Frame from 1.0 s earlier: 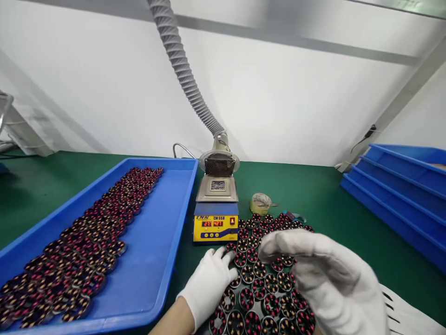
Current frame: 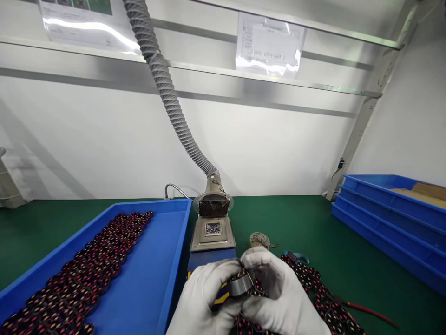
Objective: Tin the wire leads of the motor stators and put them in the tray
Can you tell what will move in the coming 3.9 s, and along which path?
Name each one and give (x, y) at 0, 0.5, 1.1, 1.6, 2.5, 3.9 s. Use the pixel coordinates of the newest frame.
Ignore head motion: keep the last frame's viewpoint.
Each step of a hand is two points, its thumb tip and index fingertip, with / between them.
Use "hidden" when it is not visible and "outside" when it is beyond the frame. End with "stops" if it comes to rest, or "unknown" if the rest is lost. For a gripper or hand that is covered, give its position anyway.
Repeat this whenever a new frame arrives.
left hand: (240, 294)/(242, 272) (227, 296)/(236, 277) (207, 276)/(217, 273) (238, 301)/(240, 268) (227, 281)/(227, 264) (203, 280)/(201, 282)
right hand: (238, 308)/(243, 265) (280, 262)/(269, 254) (239, 268)/(229, 265) (248, 266)/(239, 266) (238, 276)/(229, 264) (252, 283)/(232, 272)

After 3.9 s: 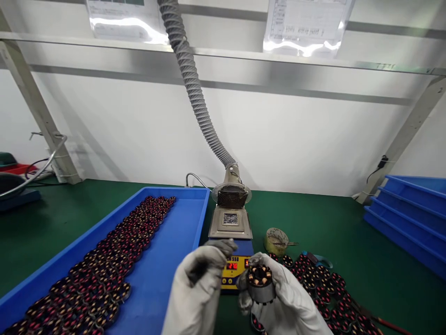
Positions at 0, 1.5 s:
left hand: (228, 266)/(225, 267) (229, 256)/(223, 251)
right hand: (278, 277)/(254, 263) (255, 290)/(271, 286)

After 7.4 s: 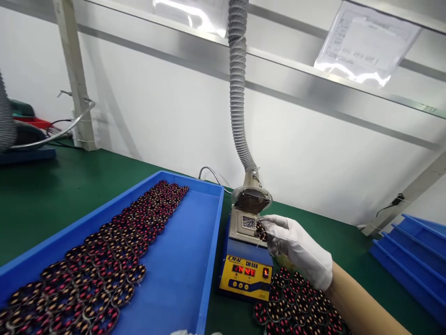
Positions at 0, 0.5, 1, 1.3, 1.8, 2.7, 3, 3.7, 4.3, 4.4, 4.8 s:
round motor stator with copper windings: (262, 231) (167, 260) (148, 256) stops
round motor stator with red windings: hidden hidden hidden hidden (270, 306) (322, 305) (309, 291) (310, 288) (309, 291) (308, 292) (310, 296)
right hand: (264, 226)/(261, 224) (156, 270)/(164, 258) (183, 260)/(178, 241) (381, 312)/(370, 287) (400, 307)/(378, 286) (340, 305)/(346, 307) (361, 300)/(340, 272) (328, 289)/(293, 270) (318, 293)/(295, 271) (313, 293)/(292, 272) (325, 298)/(295, 276)

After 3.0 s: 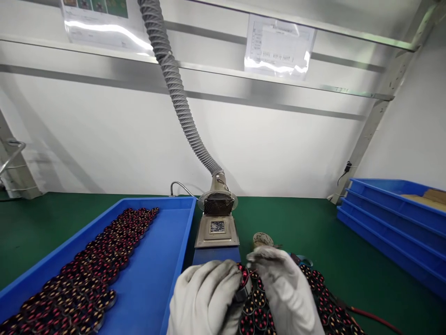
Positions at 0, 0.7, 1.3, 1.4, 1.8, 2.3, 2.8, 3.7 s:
round motor stator with red windings: (242, 282) (240, 279) (232, 284) (232, 285) (231, 288) (239, 286) (240, 284) (239, 290)
left hand: (229, 291)/(236, 276) (220, 286)/(224, 261) (227, 284)/(230, 272) (227, 283)/(229, 281) (226, 282)/(230, 281) (244, 304)/(245, 274) (225, 287)/(230, 281) (225, 273)/(222, 256)
right hand: (270, 276)/(264, 255) (251, 275)/(231, 266) (238, 283)/(227, 267) (235, 284)/(226, 269) (241, 285)/(226, 273) (249, 273)/(235, 271) (250, 280)/(233, 269) (241, 296)/(250, 287)

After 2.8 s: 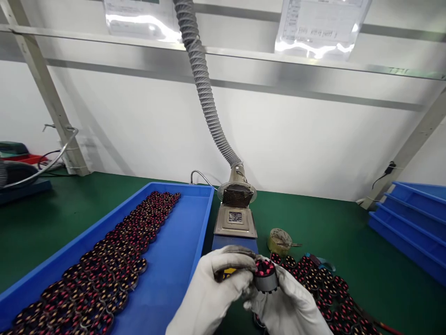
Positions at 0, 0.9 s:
left hand: (249, 275)/(254, 269) (251, 261)/(246, 244)
right hand: (278, 273)/(258, 259) (263, 286)/(276, 280)

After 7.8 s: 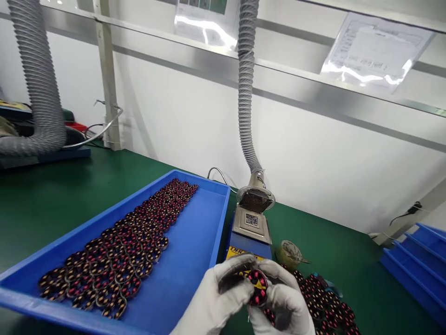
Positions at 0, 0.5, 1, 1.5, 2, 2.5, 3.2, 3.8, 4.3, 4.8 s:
round motor stator with red windings: (255, 287) (211, 261) (189, 248) (174, 240) (169, 231) stops
round motor stator with red windings: hidden hidden hidden hidden hidden hidden hidden (315, 275) (319, 296) (305, 276)
left hand: (252, 279)/(251, 259) (249, 277)/(243, 256) (180, 278)/(182, 264) (186, 312)/(187, 312) (188, 304)/(187, 308) unknown

